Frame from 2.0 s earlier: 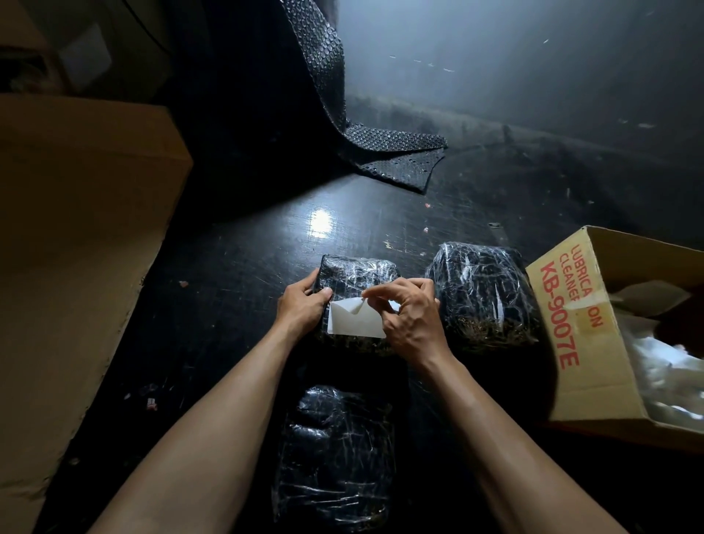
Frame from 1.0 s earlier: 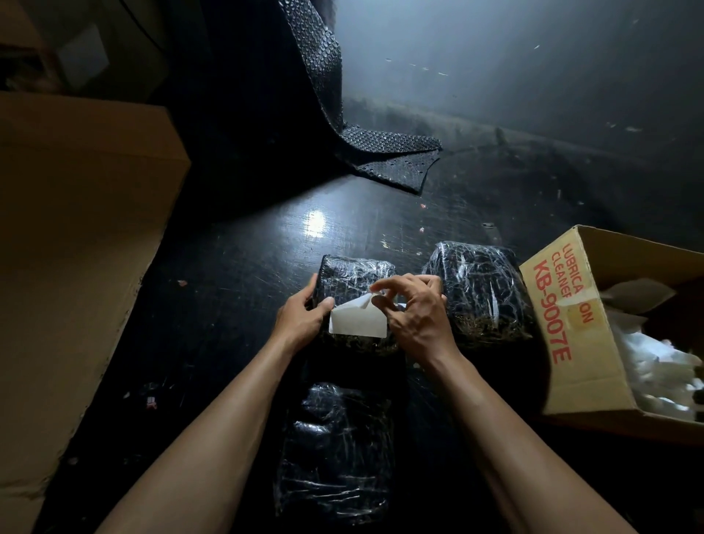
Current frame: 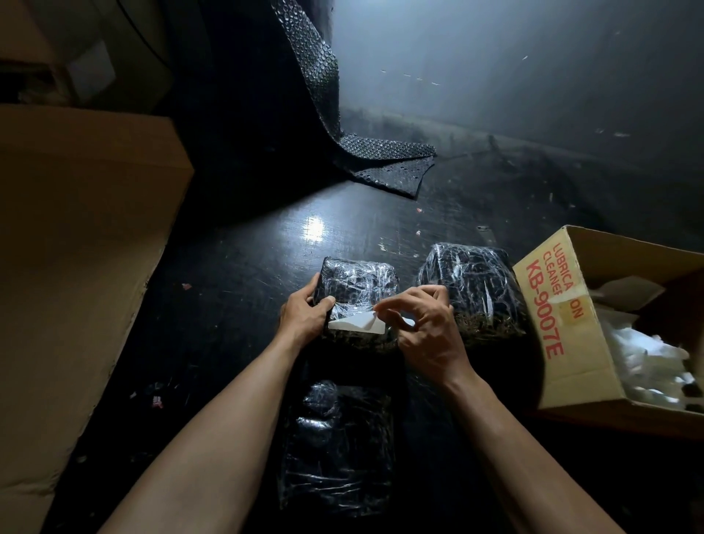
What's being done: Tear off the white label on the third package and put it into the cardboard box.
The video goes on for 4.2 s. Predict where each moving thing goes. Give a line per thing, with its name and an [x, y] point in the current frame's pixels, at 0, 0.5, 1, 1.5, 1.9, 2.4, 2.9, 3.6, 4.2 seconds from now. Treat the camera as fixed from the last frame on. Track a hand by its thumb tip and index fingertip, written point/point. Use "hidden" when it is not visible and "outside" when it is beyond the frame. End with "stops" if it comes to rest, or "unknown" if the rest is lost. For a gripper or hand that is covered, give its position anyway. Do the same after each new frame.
white paper label: [360, 323] [363, 327] [384, 286] [443, 288] [622, 284] outside [678, 296] [679, 286] [664, 298]
left hand: [334, 299]/[319, 275] [337, 299]/[321, 275] [336, 300]/[321, 274] [357, 291]/[338, 271] [521, 292]/[499, 271] [698, 343]/[627, 300] [601, 327]/[601, 296] [598, 324]/[607, 290] [598, 323]/[604, 291]
right hand: [380, 314]/[375, 308] [393, 324]/[382, 315] [407, 266]/[405, 254] [467, 277]/[463, 261] [665, 263]/[661, 258] outside outside/[702, 300] outside [690, 293]/[700, 293]

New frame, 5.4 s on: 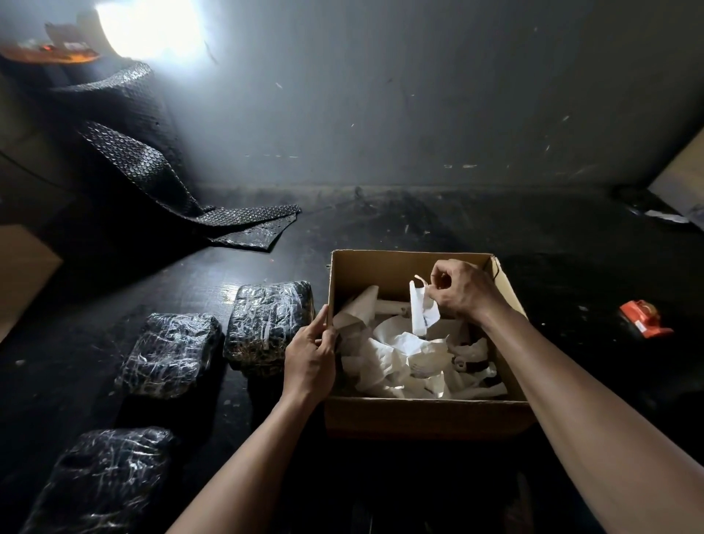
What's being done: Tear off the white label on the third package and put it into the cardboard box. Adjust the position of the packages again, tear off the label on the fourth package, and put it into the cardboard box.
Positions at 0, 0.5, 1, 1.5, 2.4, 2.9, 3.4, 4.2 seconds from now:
white paper label: [422, 307] [417, 287] [421, 304] stops
black plastic-wrapped package: [268, 324] [268, 324] [268, 324] [268, 324] [268, 320] [266, 323] [256, 333] [259, 443]
left hand: [328, 328]/[330, 300] [328, 328]/[331, 302] [329, 322]/[327, 301] [328, 333]/[325, 314] [229, 462]/[236, 419] [244, 465]/[238, 413] [240, 468]/[238, 412] [222, 459]/[229, 439]
right hand: [425, 289]/[435, 291] [429, 291]/[432, 290] [421, 291]/[425, 285] [370, 311]/[381, 298] [263, 335]/[307, 308] [251, 341]/[310, 311] [242, 355]/[291, 334] [235, 501]/[307, 429]

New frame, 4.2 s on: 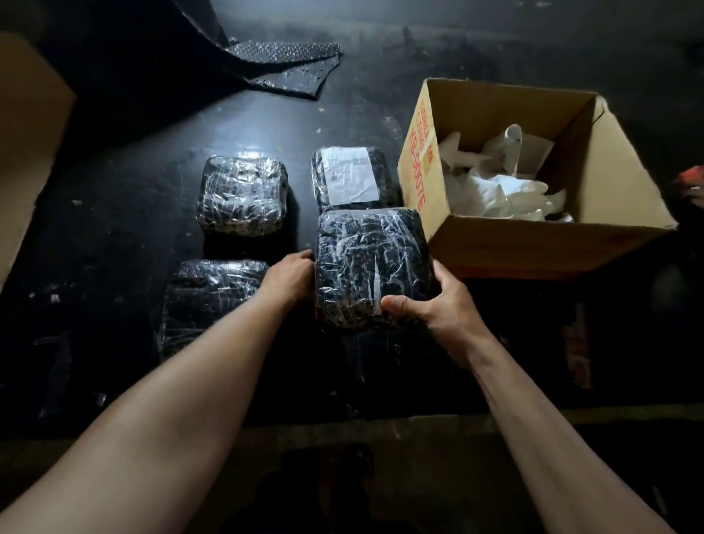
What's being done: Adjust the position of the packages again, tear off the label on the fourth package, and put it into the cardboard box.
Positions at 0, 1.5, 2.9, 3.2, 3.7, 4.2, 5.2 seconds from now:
black plastic-wrapped package: [372, 268] [373, 313] [379, 315] stops
left hand: [321, 289]/[320, 275] [321, 305]/[321, 260] [321, 173]/[315, 150] [319, 171]/[318, 149] [318, 168]/[320, 151] [317, 167]/[319, 149] [328, 156]/[319, 151]
right hand: [382, 299]/[420, 255] [379, 340]/[413, 283] [356, 162]/[352, 160] [348, 149]/[346, 151] [351, 148]/[350, 151] [351, 152]/[351, 156] [352, 155]/[353, 157]

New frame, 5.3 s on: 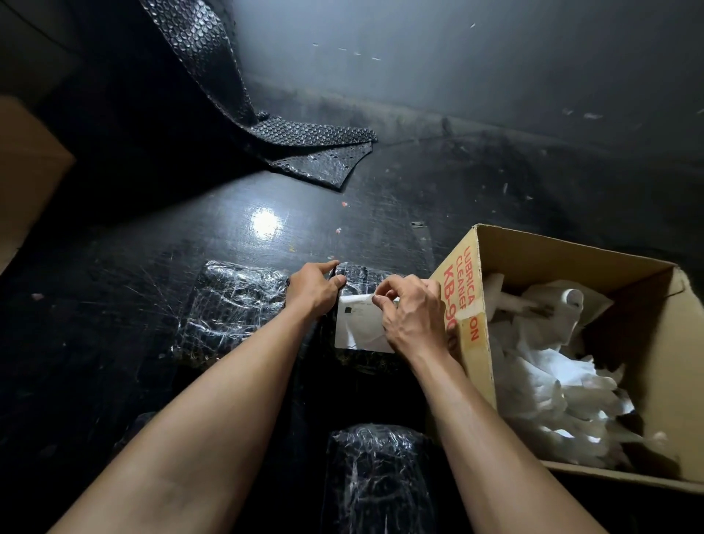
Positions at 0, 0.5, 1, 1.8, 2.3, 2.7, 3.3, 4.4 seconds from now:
white label with barcode: [363, 323] [361, 330] [365, 333] [378, 334] [372, 302] [412, 292] [670, 359] [625, 370]
left hand: [344, 274]/[335, 262] [342, 296]/[327, 279] [341, 293]/[327, 276] [346, 312]/[326, 287] [346, 316]/[340, 311] [348, 316]/[332, 286] [521, 349]/[491, 295] [509, 356]/[496, 309]
right hand: [376, 293]/[377, 296] [376, 304]/[376, 308] [403, 310]/[386, 310] [410, 299]/[387, 294] [416, 248]/[402, 246] [456, 231]/[449, 224] outside [639, 329]/[646, 334]

